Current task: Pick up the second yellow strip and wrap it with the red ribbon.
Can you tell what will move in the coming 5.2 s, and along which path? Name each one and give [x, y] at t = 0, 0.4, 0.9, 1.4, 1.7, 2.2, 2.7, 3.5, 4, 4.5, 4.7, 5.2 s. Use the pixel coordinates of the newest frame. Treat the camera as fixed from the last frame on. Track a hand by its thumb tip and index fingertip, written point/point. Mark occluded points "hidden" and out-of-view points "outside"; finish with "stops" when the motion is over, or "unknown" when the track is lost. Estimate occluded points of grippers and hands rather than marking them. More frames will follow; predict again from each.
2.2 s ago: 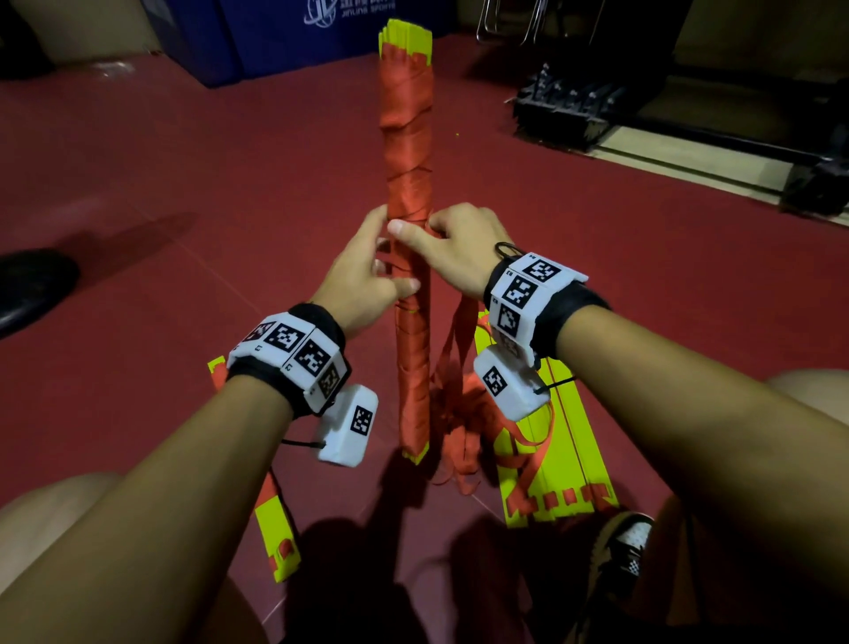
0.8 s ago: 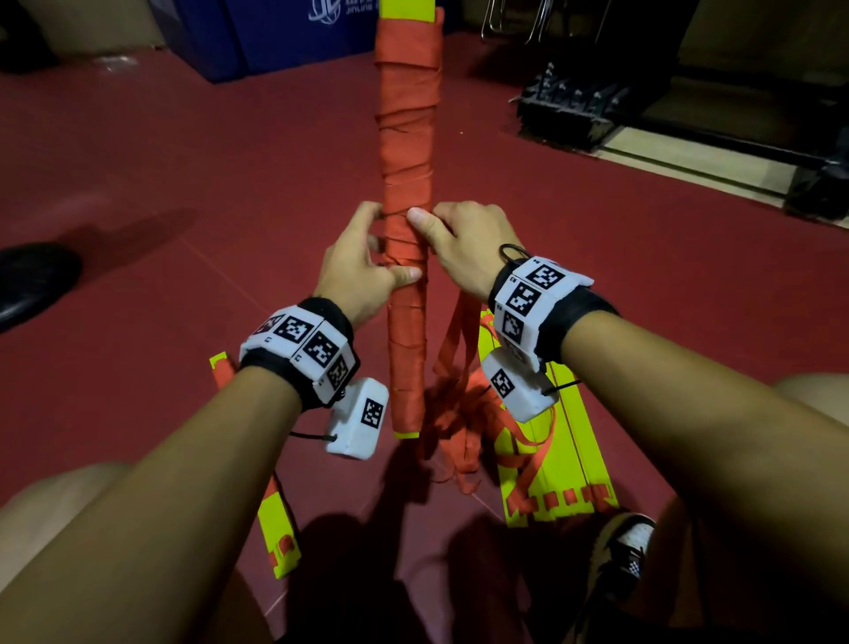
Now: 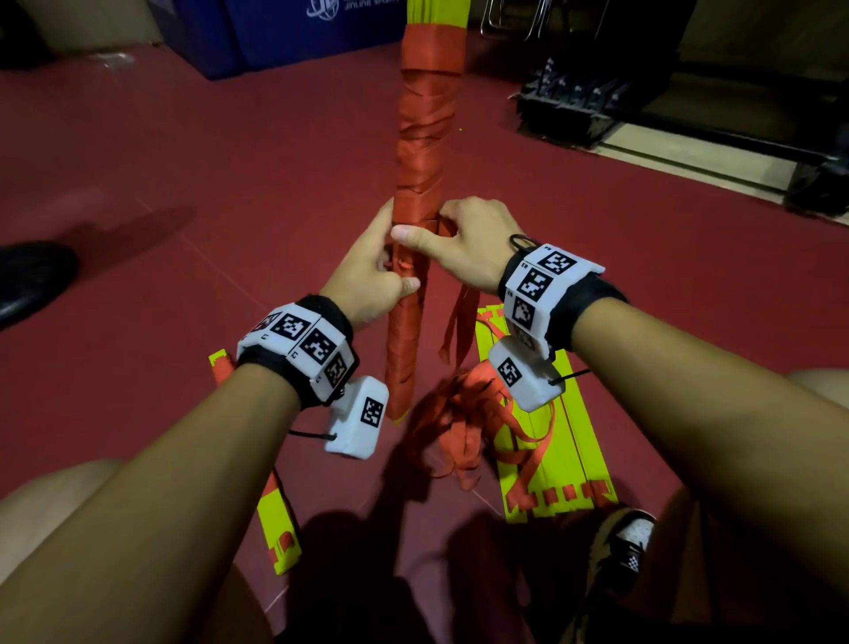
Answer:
left hand: [410, 288]/[423, 208] [428, 275]/[394, 181] [421, 278]/[418, 237] [401, 271]/[399, 232] [427, 265]/[413, 217] [402, 288]/[409, 204] [419, 282]/[416, 239] [418, 266]/[399, 214] [421, 288]/[409, 213] [416, 282]/[397, 185] [423, 285]/[396, 185] [419, 272]/[413, 219]
right hand: [396, 228]/[434, 246] [407, 210]/[432, 252] [399, 222]/[435, 248] [404, 219]/[439, 256] [391, 227]/[442, 259] [402, 228]/[443, 263] [401, 223]/[432, 248] [411, 214]/[451, 252] [395, 230]/[450, 254] [397, 226]/[442, 254] [388, 232]/[428, 247] [403, 214]/[444, 252]

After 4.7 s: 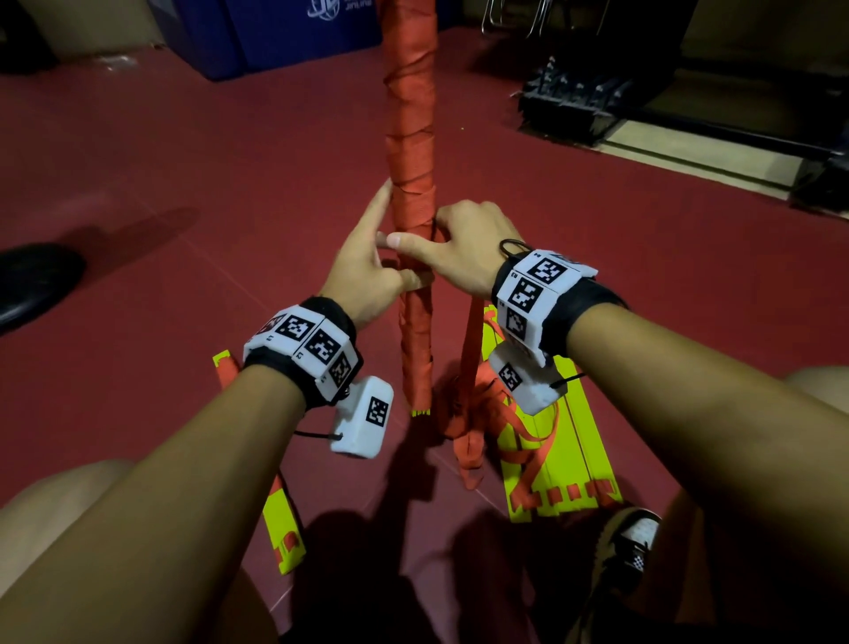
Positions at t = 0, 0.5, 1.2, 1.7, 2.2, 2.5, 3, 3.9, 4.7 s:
yellow strip bundle wrapped in red ribbon: [414, 219] [405, 220] [399, 222] [395, 221] [396, 219] [393, 218] [391, 216] [411, 218] [394, 214]
left hand: [425, 285]/[397, 185] [420, 271]/[414, 219] [419, 270]/[408, 222] [412, 266]/[399, 211] [410, 263]/[394, 214] [409, 261]/[391, 212] [413, 261]/[391, 207] [406, 281]/[397, 190] [424, 265]/[397, 225]
right hand: [389, 232]/[429, 247] [404, 214]/[446, 252] [427, 211]/[453, 243] [429, 219]/[421, 215] [418, 205]/[429, 205] [422, 213]/[424, 225] [444, 239]/[418, 236] [405, 228]/[436, 230] [404, 223]/[433, 244]

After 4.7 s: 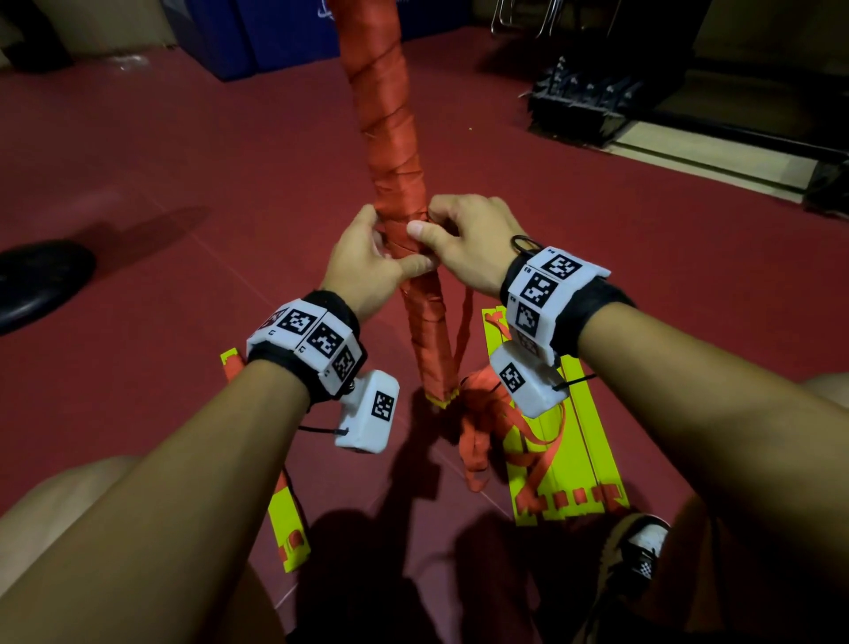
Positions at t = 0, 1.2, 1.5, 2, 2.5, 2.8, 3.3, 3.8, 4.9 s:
yellow strip bundle wrapped in red ribbon: [405, 215] [427, 230] [425, 234] [421, 232] [410, 237] [404, 252] [420, 278] [414, 288] [412, 266]
left hand: [434, 266]/[407, 226] [428, 289]/[427, 226] [444, 294]/[416, 218] [434, 287]/[408, 231] [426, 290]/[419, 242] [409, 282]/[404, 232] [402, 291]/[423, 258] [394, 297]/[404, 250] [396, 267]/[391, 237]
right hand: [414, 224]/[444, 245] [417, 219]/[450, 242] [408, 235]/[453, 251] [407, 231]/[457, 254] [413, 275]/[439, 265] [412, 286]/[436, 274] [414, 285]/[422, 258] [407, 295]/[437, 292] [410, 268]/[443, 278]

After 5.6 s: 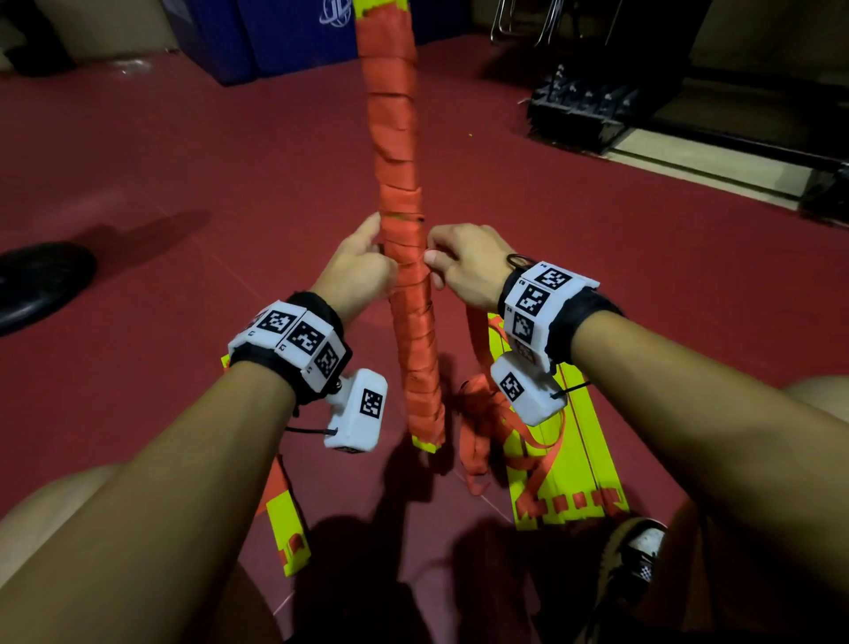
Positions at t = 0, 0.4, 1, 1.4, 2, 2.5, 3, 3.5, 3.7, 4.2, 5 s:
left hand: [402, 278]/[416, 225] [426, 292]/[399, 224] [416, 296]/[427, 248] [411, 295]/[423, 249] [424, 293]/[397, 239] [412, 297]/[403, 237] [426, 292]/[414, 236] [415, 293]/[407, 228] [401, 291]/[406, 218] [410, 275]/[410, 206] [429, 292]/[411, 236]
right hand: [428, 253]/[443, 271] [404, 254]/[409, 267] [444, 242]/[436, 243] [422, 245]/[425, 251] [420, 258]/[407, 250] [432, 255]/[416, 247] [428, 258]/[421, 247] [443, 245]/[435, 237] [435, 244]/[430, 238] [433, 233]/[424, 232] [424, 239]/[417, 238]

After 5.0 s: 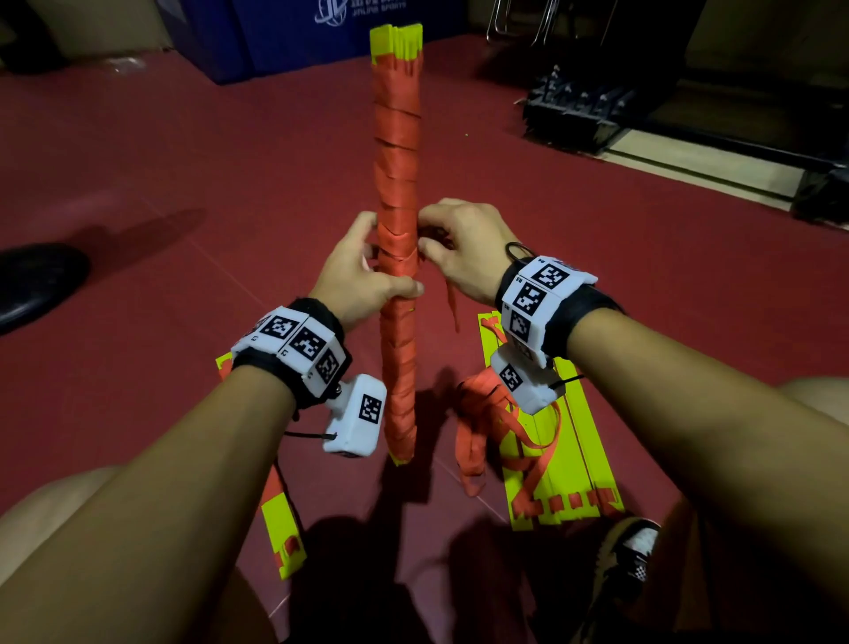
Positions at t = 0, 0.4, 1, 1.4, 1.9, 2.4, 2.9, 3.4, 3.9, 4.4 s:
left hand: [424, 294]/[406, 237] [419, 297]/[392, 222] [410, 284]/[393, 226] [406, 282]/[407, 229] [389, 269]/[379, 227] [428, 285]/[393, 223] [417, 278]/[397, 226] [392, 261]/[383, 222] [413, 273]/[397, 219] [409, 284]/[405, 217]
right hand: [419, 241]/[412, 240] [428, 240]/[422, 231] [426, 253]/[424, 246] [441, 240]/[432, 233] [427, 237]/[420, 242] [417, 230]/[413, 238] [417, 238]/[415, 235] [424, 219]/[412, 227] [405, 229]/[410, 242] [426, 226]/[421, 217]

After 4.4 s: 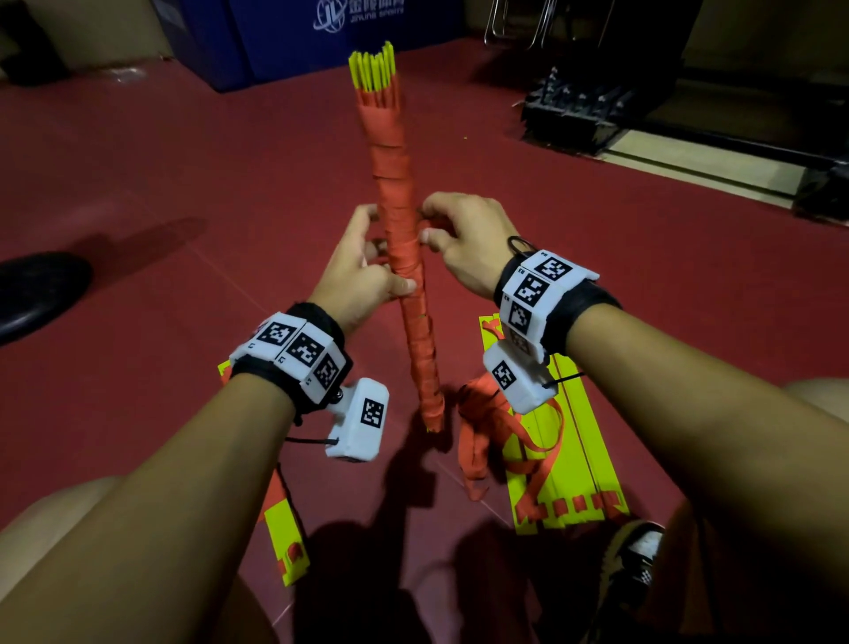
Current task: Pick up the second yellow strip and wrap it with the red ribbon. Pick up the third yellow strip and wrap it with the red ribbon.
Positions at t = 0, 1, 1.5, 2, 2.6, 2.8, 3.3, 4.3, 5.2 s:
yellow strip bundle wrapped in red ribbon: [405, 263] [402, 266] [390, 279] [394, 284] [400, 283] [403, 288] [407, 273] [384, 345] [382, 398]
left hand: [408, 289]/[403, 223] [399, 264]/[388, 192] [424, 280]/[407, 227] [437, 272]/[388, 226] [403, 277]/[403, 233] [404, 277]/[395, 240] [390, 284]/[390, 244] [373, 362]/[376, 347] [373, 450]/[380, 433]
right hand: [425, 231]/[419, 222] [422, 215]/[416, 222] [397, 240]/[402, 251] [410, 235]/[411, 241] [412, 255]/[414, 243] [412, 260]/[408, 253] [428, 217]/[410, 241] [397, 359]/[392, 344] [404, 451]/[408, 432]

